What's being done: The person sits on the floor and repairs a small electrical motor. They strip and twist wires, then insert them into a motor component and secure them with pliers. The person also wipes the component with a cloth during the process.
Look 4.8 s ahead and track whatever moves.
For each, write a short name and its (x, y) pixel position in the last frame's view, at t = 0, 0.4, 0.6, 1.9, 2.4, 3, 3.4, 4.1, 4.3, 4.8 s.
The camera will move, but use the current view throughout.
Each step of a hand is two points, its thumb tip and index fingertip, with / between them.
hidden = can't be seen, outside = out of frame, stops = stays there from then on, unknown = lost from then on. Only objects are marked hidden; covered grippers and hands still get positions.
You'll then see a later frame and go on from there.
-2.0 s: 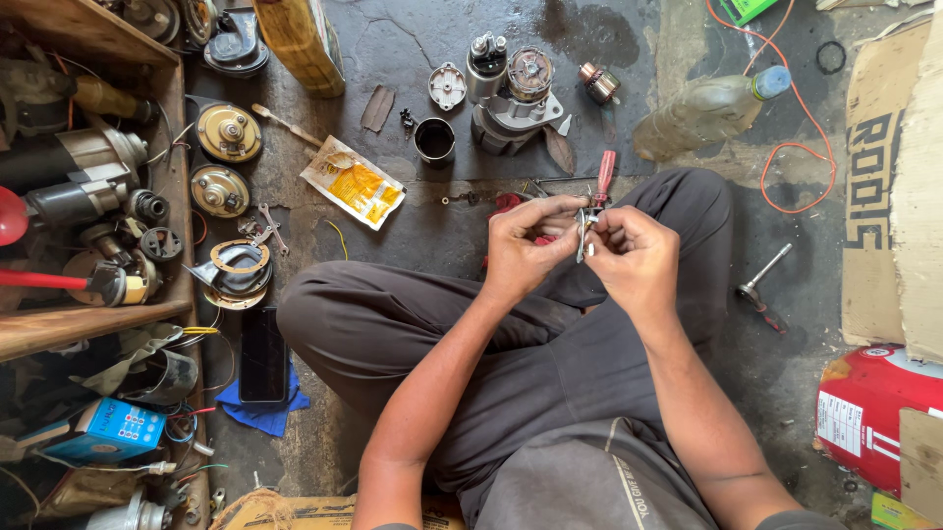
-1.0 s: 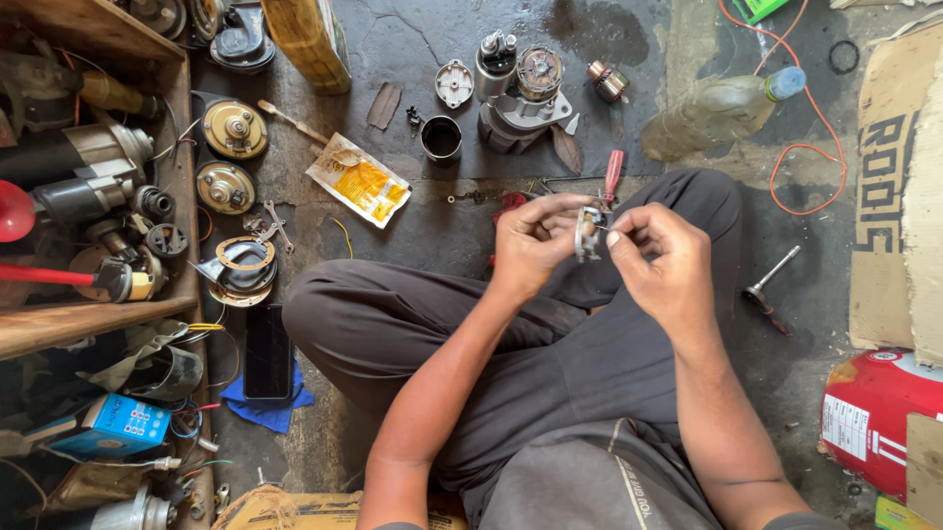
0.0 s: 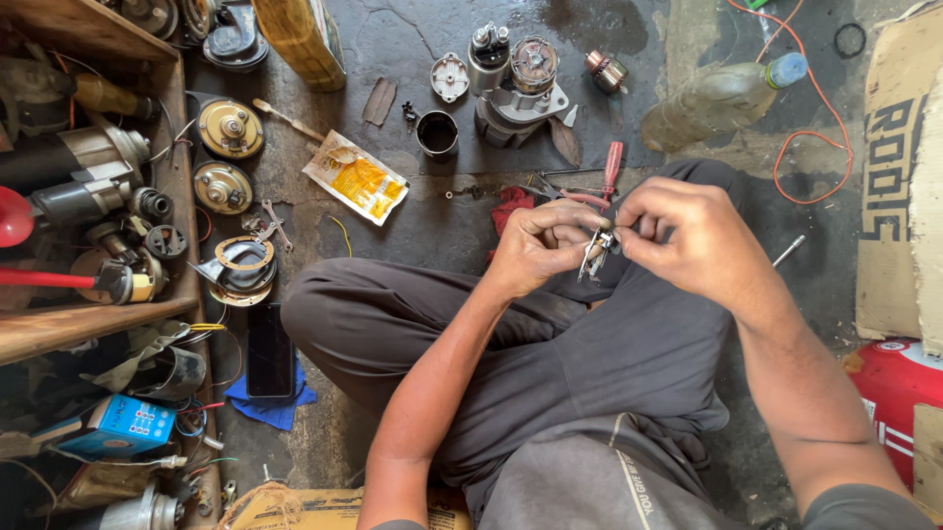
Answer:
round metal brush holder plate: (597, 252) (594, 252) (595, 252) (590, 263) (592, 277) (597, 279) (597, 283) (602, 227) (604, 222) (592, 235)
left hand: (590, 251)/(599, 221) (593, 249)/(592, 218) (594, 245)/(572, 221) (591, 255)/(559, 227) (594, 271)/(565, 235) (596, 273)/(567, 234) (597, 275)/(569, 243) (597, 250)/(571, 214) (594, 261)/(598, 226) (586, 255)/(591, 237)
right hand: (619, 239)/(623, 221) (622, 239)/(619, 220) (624, 236)/(612, 199) (639, 261)/(624, 240) (663, 283)/(635, 259) (645, 284)/(638, 265) (639, 282)/(640, 265) (627, 240)/(641, 224) (628, 231)/(641, 220) (617, 258)/(630, 240)

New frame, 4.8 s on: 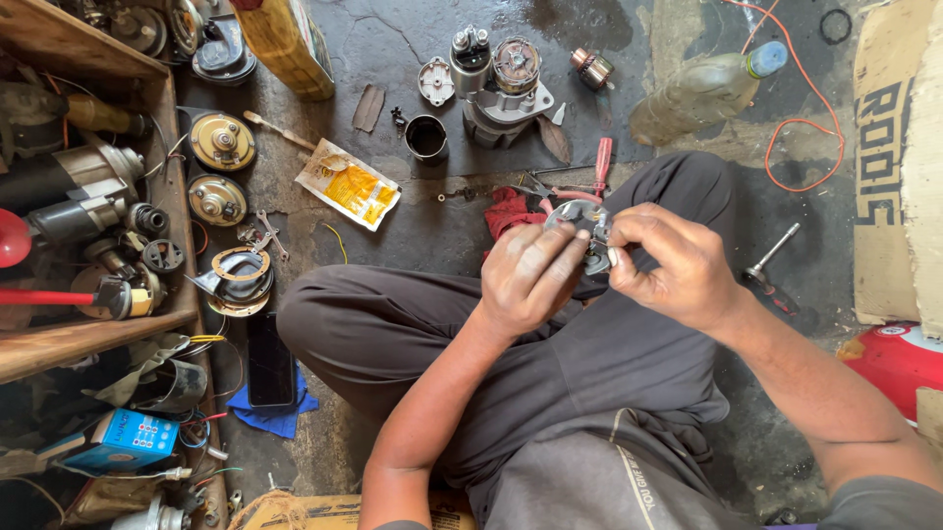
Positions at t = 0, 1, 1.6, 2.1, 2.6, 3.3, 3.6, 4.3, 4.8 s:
round metal brush holder plate: (582, 231) (579, 233) (566, 215) (558, 208) (578, 220) (580, 220) (579, 218) (576, 214) (548, 195)
left hand: (577, 252)/(581, 233) (570, 247)/(586, 240) (568, 238)/(579, 219) (560, 240)/(569, 213) (576, 251)/(589, 226) (581, 250)/(591, 232) (580, 252)/(591, 231) (576, 244)/(585, 227) (555, 227)/(560, 202)
right hand: (607, 253)/(620, 234) (616, 243)/(621, 244) (612, 254)/(615, 230) (610, 264)/(610, 255) (612, 241)/(621, 230) (620, 238)/(626, 226) (618, 232)/(612, 230) (614, 229)/(615, 229) (598, 201)/(596, 197)

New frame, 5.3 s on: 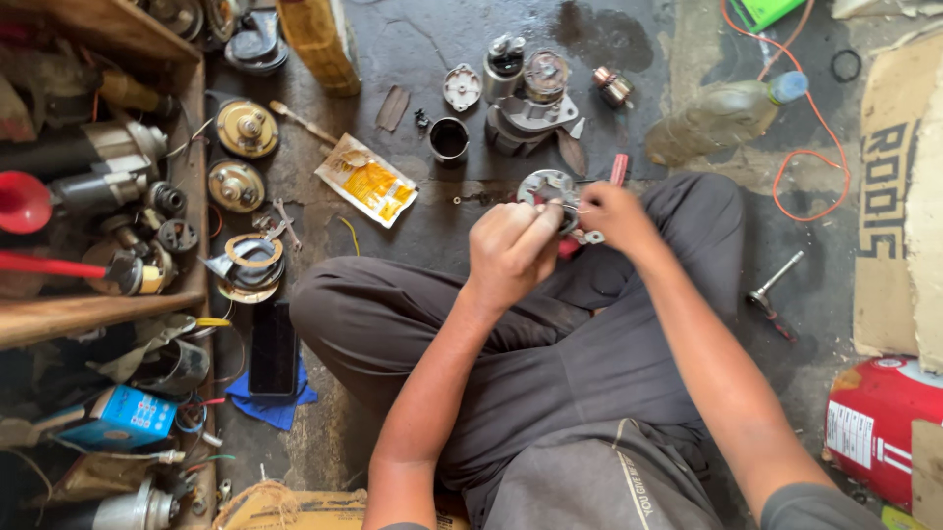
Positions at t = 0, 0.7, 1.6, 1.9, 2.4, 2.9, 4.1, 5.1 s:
round metal brush holder plate: (550, 199) (564, 206) (567, 210) (567, 210) (573, 218) stops
pink-handled needle-nose pliers: (578, 211) (661, 229) (653, 225) (652, 226) (661, 241) (666, 239) (685, 232) (665, 241)
left hand: (552, 226)/(559, 203) (564, 237)/(574, 216) (569, 239)/(579, 220) (570, 238)/(581, 221) stops
right hand: (561, 201)/(565, 197) (700, 244)/(701, 228) (701, 234)/(700, 230) (697, 239)/(700, 229) (697, 261)/(696, 254) (696, 259)/(700, 255) (704, 255)/(697, 242) (680, 259)/(692, 242)

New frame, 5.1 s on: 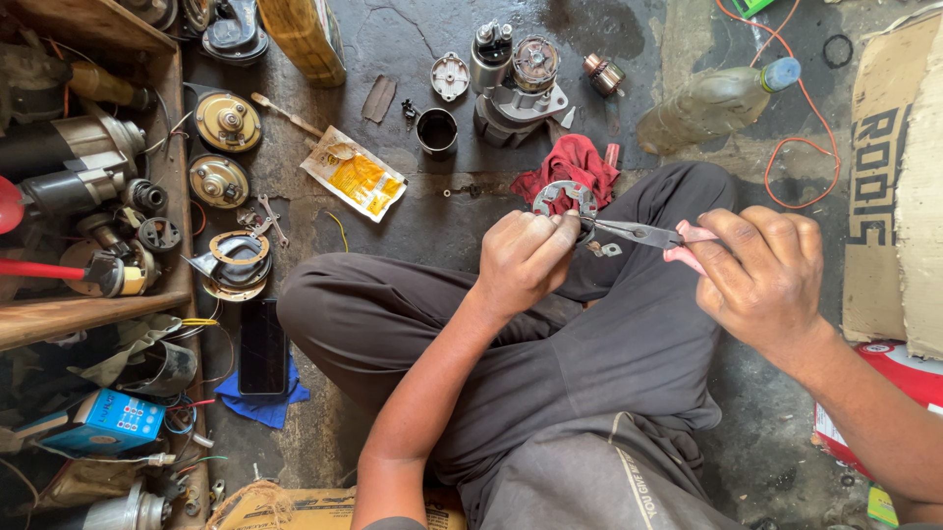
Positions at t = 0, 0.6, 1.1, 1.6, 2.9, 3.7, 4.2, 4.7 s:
round metal brush holder plate: (566, 208) (567, 209) (571, 211) (474, 146) (597, 190) (623, 219) (618, 212) (591, 222)
pink-handled needle-nose pliers: (662, 238) (661, 240) (663, 249) (556, 215) hidden hidden hidden (504, 200)
small dark carbon brush piece: (471, 188) (471, 188) (471, 188) hidden hidden hidden (462, 187) (524, 195)
left hand: (568, 233)/(576, 218) (572, 233)/(578, 220) (572, 231)/(583, 218) (496, 184)/(479, 155) (572, 230)/(582, 199) (617, 252)/(611, 221) (606, 246)/(609, 220) (595, 247)/(582, 195)
right hand: (673, 249)/(686, 232) (674, 249)/(687, 234) (699, 265)/(685, 261) (567, 233)/(565, 215) (448, 202)/(444, 185) (443, 181)/(447, 165) (456, 174)/(465, 162) (620, 189)/(616, 163)

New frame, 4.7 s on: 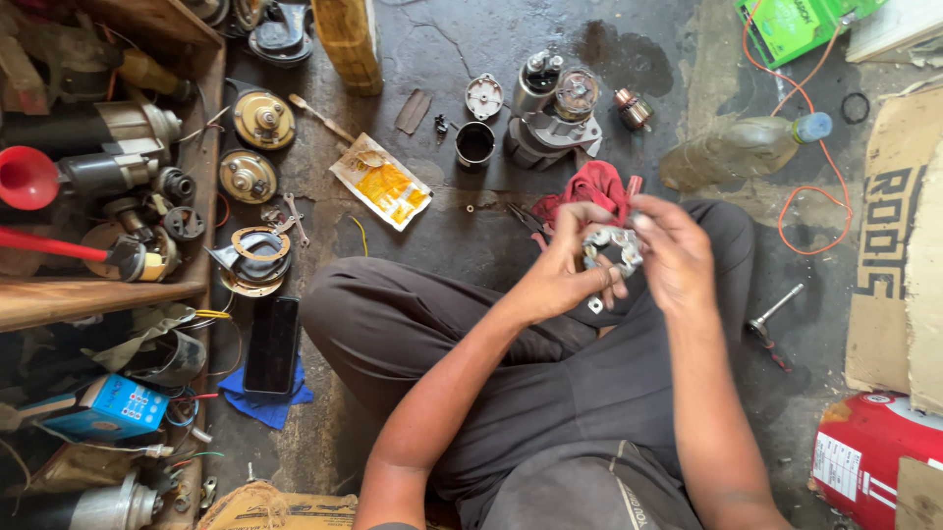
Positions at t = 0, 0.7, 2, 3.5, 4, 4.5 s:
round metal brush holder plate: (610, 250) (595, 235) (598, 246) (605, 256) stops
small dark carbon brush piece: (552, 219) (648, 240) (606, 236) (613, 244) hidden hidden
left hand: (613, 275)/(603, 223) (602, 242)/(602, 205) (602, 239)/(605, 224) (606, 258)/(602, 233) (595, 249)/(601, 232) (594, 248)/(599, 230)
right hand: (641, 220)/(638, 195) (662, 243)/(657, 222) (611, 242)/(616, 225) (615, 255)/(627, 227) (663, 243)/(648, 220) (659, 233)/(658, 221)

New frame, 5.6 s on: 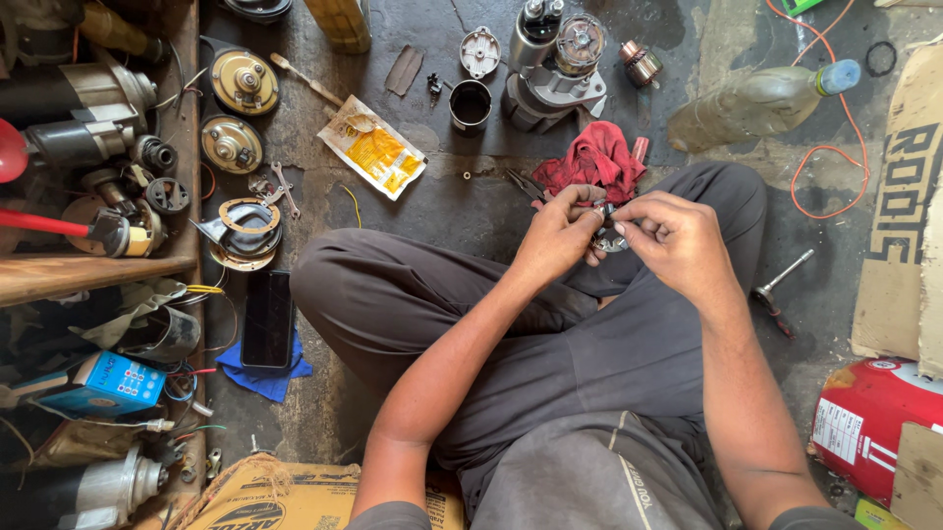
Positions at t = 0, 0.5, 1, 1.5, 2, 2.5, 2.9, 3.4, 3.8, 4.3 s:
round metal brush holder plate: (610, 231) (606, 226) (607, 192) (612, 204) (604, 214) (612, 210) (620, 209) (626, 212) (631, 212) (636, 219)
left hand: (598, 212)/(603, 196) (600, 219)/(598, 192) (608, 214)/(591, 168) (608, 212)/(609, 188) (605, 210)/(612, 196) (611, 210)/(615, 193) (606, 209)/(609, 192) (613, 210)/(610, 192) (614, 212)/(619, 199) (618, 221)/(622, 209)
right hand: (618, 228)/(621, 215) (619, 222)/(624, 198) (629, 192)/(630, 177) (630, 202)/(628, 189) (625, 212)/(635, 205) (633, 203)/(636, 188) (634, 201)/(633, 194) (639, 206)/(635, 200) (643, 210)/(644, 197) (648, 217)/(656, 206)

